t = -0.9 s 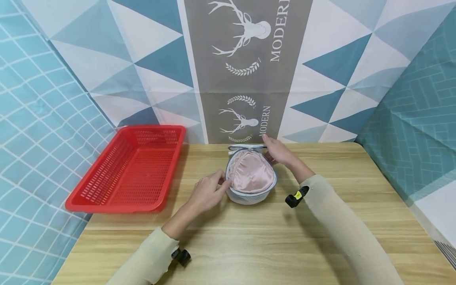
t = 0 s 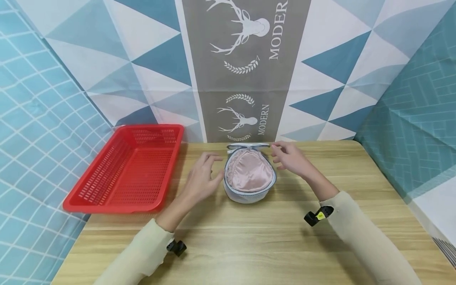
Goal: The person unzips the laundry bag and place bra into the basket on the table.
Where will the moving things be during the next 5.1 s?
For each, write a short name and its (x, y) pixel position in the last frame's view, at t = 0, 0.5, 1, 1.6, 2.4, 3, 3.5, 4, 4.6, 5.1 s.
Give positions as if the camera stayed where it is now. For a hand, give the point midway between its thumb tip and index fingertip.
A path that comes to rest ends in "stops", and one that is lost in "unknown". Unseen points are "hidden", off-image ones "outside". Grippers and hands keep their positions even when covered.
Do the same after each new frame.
left hand: (219, 165) (232, 171) (228, 174) (230, 166) (233, 178) (234, 175) (230, 174) (229, 168) (234, 175) (224, 169)
right hand: (268, 145) (265, 165) (267, 166) (264, 166) (263, 181) (265, 180) (262, 177) (265, 176) (264, 175) (266, 173)

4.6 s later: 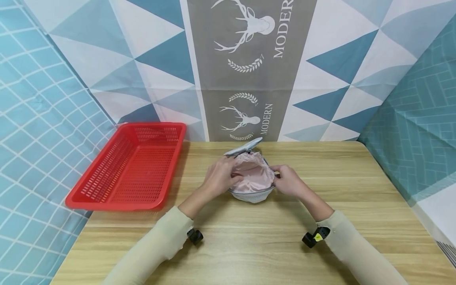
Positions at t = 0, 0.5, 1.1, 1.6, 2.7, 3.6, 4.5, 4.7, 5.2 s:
pale pink satin bra: (252, 172) (243, 169) (241, 171) (243, 172) (242, 169) (237, 157) (225, 154) (221, 152) (209, 150)
left hand: (236, 175) (226, 169) (230, 173) (230, 175) (230, 168) (225, 154) (213, 153) (208, 152) (198, 149)
right hand: (267, 175) (269, 172) (260, 169) stops

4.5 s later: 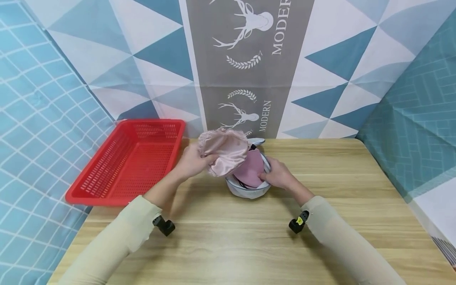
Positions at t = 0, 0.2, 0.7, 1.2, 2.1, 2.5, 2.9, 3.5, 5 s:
pale pink satin bra: (224, 151) (219, 149) (208, 146) (193, 143) (172, 141) (169, 137) (165, 132) (157, 125) (155, 128)
left hand: (212, 150) (207, 149) (196, 145) (183, 144) (163, 142) (161, 138) (155, 133) (148, 127) (147, 132)

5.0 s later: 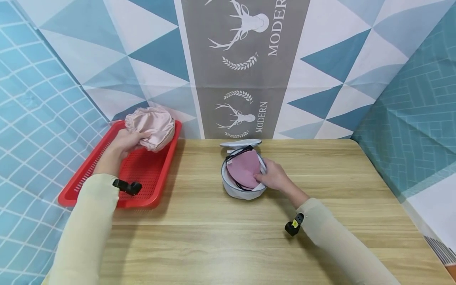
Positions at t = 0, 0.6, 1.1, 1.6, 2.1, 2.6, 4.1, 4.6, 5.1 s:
pale pink satin bra: (151, 128) (150, 132) (150, 137) (152, 141) (153, 142) (153, 145) hidden (150, 149) (150, 149)
left hand: (143, 133) (141, 136) (138, 142) (142, 146) stops

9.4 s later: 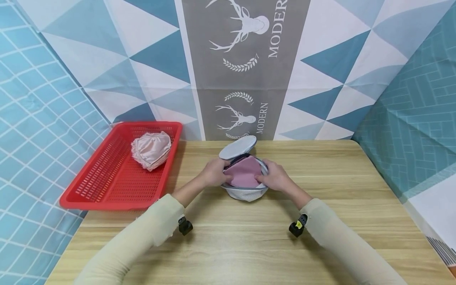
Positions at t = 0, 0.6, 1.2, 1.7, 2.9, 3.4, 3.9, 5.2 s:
left hand: (228, 177) (228, 177) (227, 177) (227, 177) (226, 179) (225, 178) (224, 176) (228, 166)

